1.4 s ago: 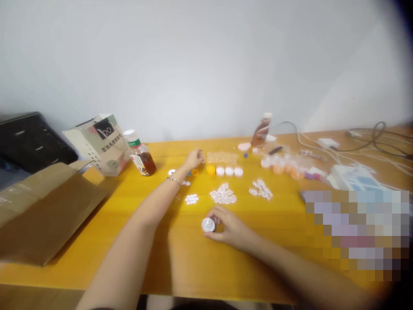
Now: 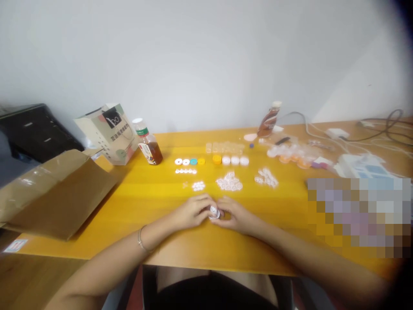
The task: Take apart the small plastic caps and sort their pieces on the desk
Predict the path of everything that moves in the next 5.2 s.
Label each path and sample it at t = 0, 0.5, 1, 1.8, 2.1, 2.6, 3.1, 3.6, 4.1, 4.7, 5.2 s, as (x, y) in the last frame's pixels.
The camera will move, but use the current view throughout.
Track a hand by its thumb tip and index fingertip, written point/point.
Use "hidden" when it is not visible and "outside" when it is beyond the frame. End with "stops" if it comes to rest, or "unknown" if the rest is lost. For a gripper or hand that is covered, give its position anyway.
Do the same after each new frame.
small white plastic insert: (214, 210) (208, 198) (213, 184) (215, 191) (216, 190) (216, 192) (217, 192) (214, 188) (214, 189) (215, 191) (206, 188)
left hand: (214, 210)/(217, 211) (214, 203)/(208, 201) (215, 189)/(215, 183) (212, 195)/(218, 186) (213, 195)/(218, 186) (213, 195)/(218, 188) (213, 195)/(218, 189) (212, 194)/(215, 185) (213, 196)/(216, 186) (215, 197)/(217, 188) (208, 191)/(208, 186)
right hand: (213, 219)/(217, 219) (218, 222)/(213, 213) (216, 193)/(212, 193) (219, 187)/(216, 189) (217, 190)/(215, 191) (218, 189)/(216, 195) (219, 190)/(217, 194) (218, 186)/(219, 193) (216, 190)/(219, 199) (218, 187)/(224, 201) (232, 174)/(239, 186)

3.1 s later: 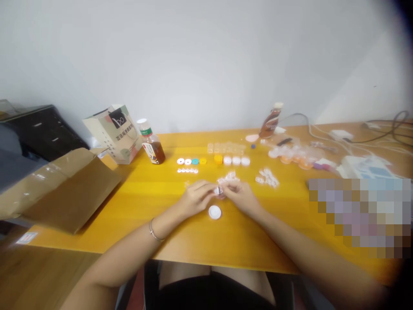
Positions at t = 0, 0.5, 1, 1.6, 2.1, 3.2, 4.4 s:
small white plastic insert: (217, 190) (215, 187) (215, 187) (216, 190) (207, 187) (210, 190) (216, 190)
left hand: (214, 194)/(219, 188) (213, 192)/(216, 184) (213, 194)/(216, 185) (216, 196)/(218, 186) (209, 190)/(209, 185) (212, 192)/(213, 190) (215, 195)/(218, 189)
right hand: (219, 188)/(217, 192) (219, 184)/(219, 192) (216, 189)/(219, 198) (218, 186)/(225, 199) (233, 173)/(239, 185) (221, 185)/(218, 183) (217, 188)/(216, 195)

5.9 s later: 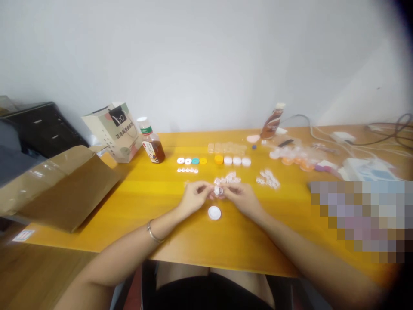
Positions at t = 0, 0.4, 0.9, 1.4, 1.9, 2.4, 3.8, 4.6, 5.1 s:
white plastic cap: (214, 213) (214, 213) (214, 213) (214, 213) (214, 213) (214, 213) (217, 210) (238, 169) (229, 160)
small white plastic insert: (217, 189) (216, 187) (218, 190) (230, 180) (225, 183) hidden (254, 180) stops
left hand: (215, 186)/(215, 192) (212, 185)/(212, 190) (215, 188)/(213, 192) (204, 177)/(205, 182) (211, 182)/(209, 190) (213, 186)/(215, 190) (217, 223)/(214, 210) (217, 220)/(217, 207) (217, 220)/(219, 207)
right hand: (220, 188)/(215, 191) (219, 186)/(219, 192) (222, 192)/(227, 198) (232, 179)/(236, 185) (222, 186)/(226, 183) (247, 173)/(252, 179) (215, 222)/(219, 210) (237, 174)/(238, 169) (229, 161)/(230, 159)

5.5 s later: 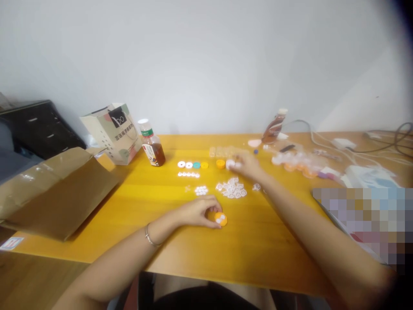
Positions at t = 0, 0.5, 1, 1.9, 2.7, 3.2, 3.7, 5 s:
tiny white plastic plug: (223, 217) (223, 218) (224, 215) (222, 215) (221, 215) (221, 214) (220, 214) (212, 196)
left hand: (220, 229)/(221, 215) (217, 226)/(220, 213) (220, 218)/(219, 218) (217, 216)/(215, 216) (196, 190)/(196, 192) (209, 197)/(209, 197) (223, 217)/(222, 217) (211, 197)/(209, 199)
right hand: (231, 165)/(232, 159) (224, 222)/(224, 213) (224, 220)/(224, 215) (224, 222)/(223, 217) (223, 222)/(224, 216) stops

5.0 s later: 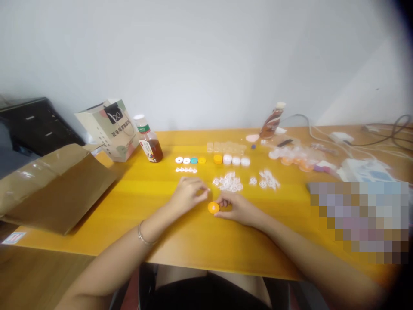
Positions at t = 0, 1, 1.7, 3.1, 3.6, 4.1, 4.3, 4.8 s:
orange plastic cap: (214, 208) (216, 208) (217, 207) (215, 207) (215, 207) (215, 207) (216, 207) (199, 173)
left hand: (208, 191)/(206, 193) (213, 208)/(212, 208) (212, 206)/(212, 206) (182, 181)/(183, 185) (185, 179)/(185, 183) (218, 215)/(216, 206) (216, 213)/(215, 204) (198, 179)/(197, 170)

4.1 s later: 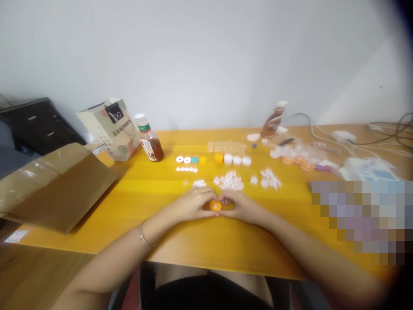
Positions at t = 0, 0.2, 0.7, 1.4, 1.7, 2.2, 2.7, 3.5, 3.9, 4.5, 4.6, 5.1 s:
orange plastic cap: (216, 206) (216, 206) (199, 172) (187, 158) stops
small white plastic disc: hidden hidden (216, 207) (216, 207) (216, 207) (217, 208) (206, 187) (202, 175) (200, 170) stops
orange cap with clear cover: hidden hidden hidden hidden hidden hidden (294, 153) (216, 203) (217, 202) (221, 204) stops
left hand: (219, 214)/(217, 205) (217, 212)/(216, 203) (199, 178)/(197, 169) (186, 160)/(186, 152) (190, 160)/(190, 154) (216, 211)/(220, 209) (206, 187)/(206, 188) (200, 169)/(201, 169) (209, 200)/(209, 190) (220, 211)/(221, 204) (220, 213)/(223, 204) (223, 218)/(223, 207)
right hand: (218, 211)/(220, 207) (219, 211)/(219, 206) (219, 211)/(218, 199) (220, 209)/(219, 202) (245, 172)/(243, 173) unknown

